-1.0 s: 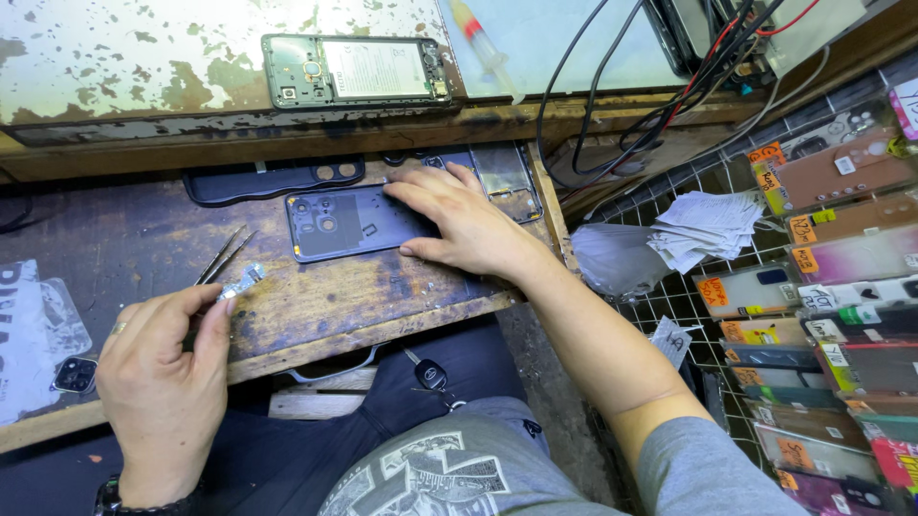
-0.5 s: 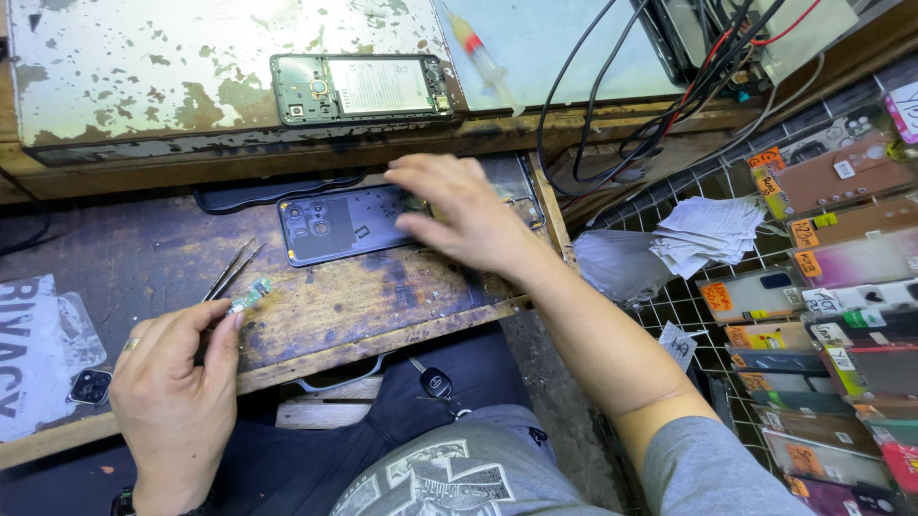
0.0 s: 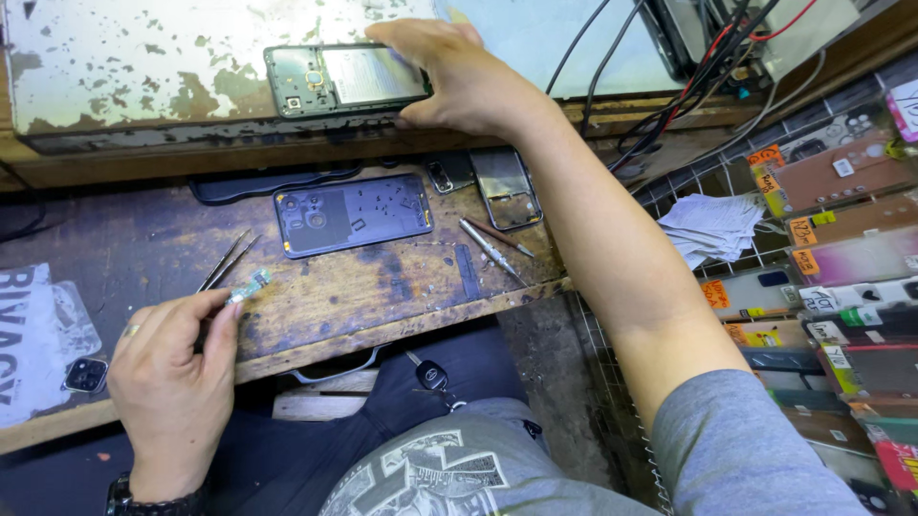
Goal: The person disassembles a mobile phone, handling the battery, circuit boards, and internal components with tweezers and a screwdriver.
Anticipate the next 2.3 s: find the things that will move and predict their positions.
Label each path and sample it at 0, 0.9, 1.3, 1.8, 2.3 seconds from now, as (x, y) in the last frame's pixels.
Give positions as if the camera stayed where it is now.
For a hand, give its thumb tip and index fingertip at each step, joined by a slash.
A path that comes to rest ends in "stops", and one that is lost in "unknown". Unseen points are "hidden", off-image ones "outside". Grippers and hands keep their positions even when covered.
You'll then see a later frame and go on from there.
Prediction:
opened phone body with battery: (351, 77) (361, 300) stops
small circuit board: (251, 287) (253, 320) (296, 314) (310, 305) (308, 300)
left hand: (234, 310)/(221, 307) (236, 342)/(221, 333) (279, 334)/(268, 321) (289, 321)/(280, 310) (290, 315)/(279, 304)
right hand: (400, 124)/(368, 31) (410, 332)/(373, 251) (415, 334)/(377, 263) (407, 332)/(380, 263) (408, 313)/(385, 257)

